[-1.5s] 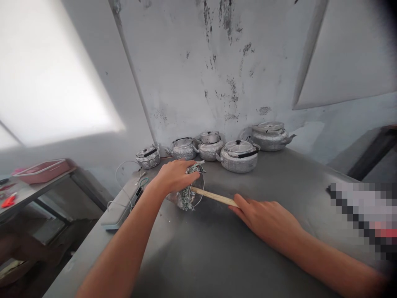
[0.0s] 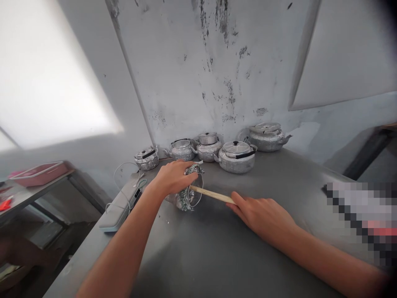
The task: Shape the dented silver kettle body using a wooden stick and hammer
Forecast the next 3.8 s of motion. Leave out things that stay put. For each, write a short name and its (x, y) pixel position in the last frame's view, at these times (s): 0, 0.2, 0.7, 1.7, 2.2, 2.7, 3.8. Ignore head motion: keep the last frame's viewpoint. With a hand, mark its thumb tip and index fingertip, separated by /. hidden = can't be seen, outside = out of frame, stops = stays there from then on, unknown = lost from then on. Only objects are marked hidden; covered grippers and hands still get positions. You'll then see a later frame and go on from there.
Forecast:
right hand: (231, 205)/(240, 206) (232, 206)/(241, 207) (231, 205)/(239, 206) (232, 204)/(241, 205) (233, 204)/(242, 205) (232, 204)/(241, 206) (232, 202)/(236, 198)

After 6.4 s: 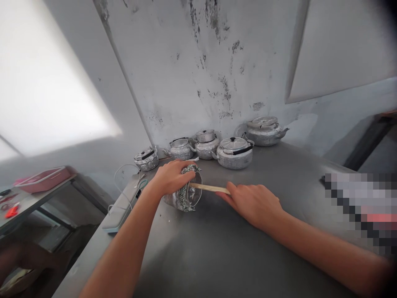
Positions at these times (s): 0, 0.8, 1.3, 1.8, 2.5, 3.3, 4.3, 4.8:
left hand: (193, 171)/(197, 165) (193, 168)/(191, 174) (189, 173)/(189, 179) (191, 170)/(186, 180) stops

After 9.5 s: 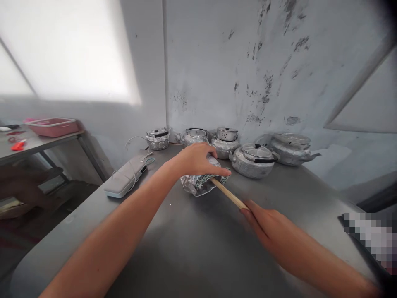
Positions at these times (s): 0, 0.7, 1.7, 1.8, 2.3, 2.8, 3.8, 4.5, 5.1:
dented silver kettle body: (202, 177) (209, 175) (200, 177) (199, 178) (194, 180) stops
long wooden stick: (233, 197) (238, 200) (232, 202) (232, 204) (219, 202) (217, 202) (224, 202) stops
left hand: (231, 174)/(216, 161) (227, 187)/(220, 151) (223, 177)/(215, 157) (225, 178)/(212, 156) (218, 175)/(209, 164) (217, 172)/(212, 168) (214, 169)/(208, 163) stops
right hand: (246, 211)/(243, 220) (246, 208)/(249, 223) (245, 219)/(237, 208) (245, 221)/(234, 202) (260, 235)/(223, 206) (263, 238)/(227, 206) (263, 231)/(231, 208) stops

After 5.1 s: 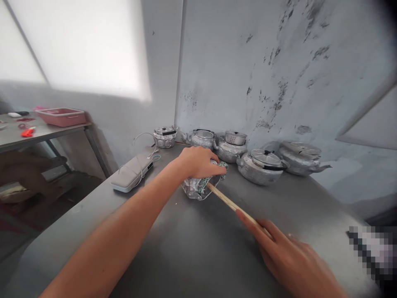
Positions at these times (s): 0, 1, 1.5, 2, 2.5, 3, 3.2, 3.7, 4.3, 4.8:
long wooden stick: (233, 205) (234, 205) (235, 205) (235, 204) (235, 204) (239, 206) (240, 200) stops
left hand: (226, 170)/(219, 163) (226, 170)/(219, 163) (226, 169)/(219, 163) (226, 169)/(219, 162) (226, 169)/(220, 162) (220, 169)/(214, 160) (220, 168)/(215, 160) (225, 168)/(215, 161) (223, 167)/(214, 162) (218, 167)/(215, 159)

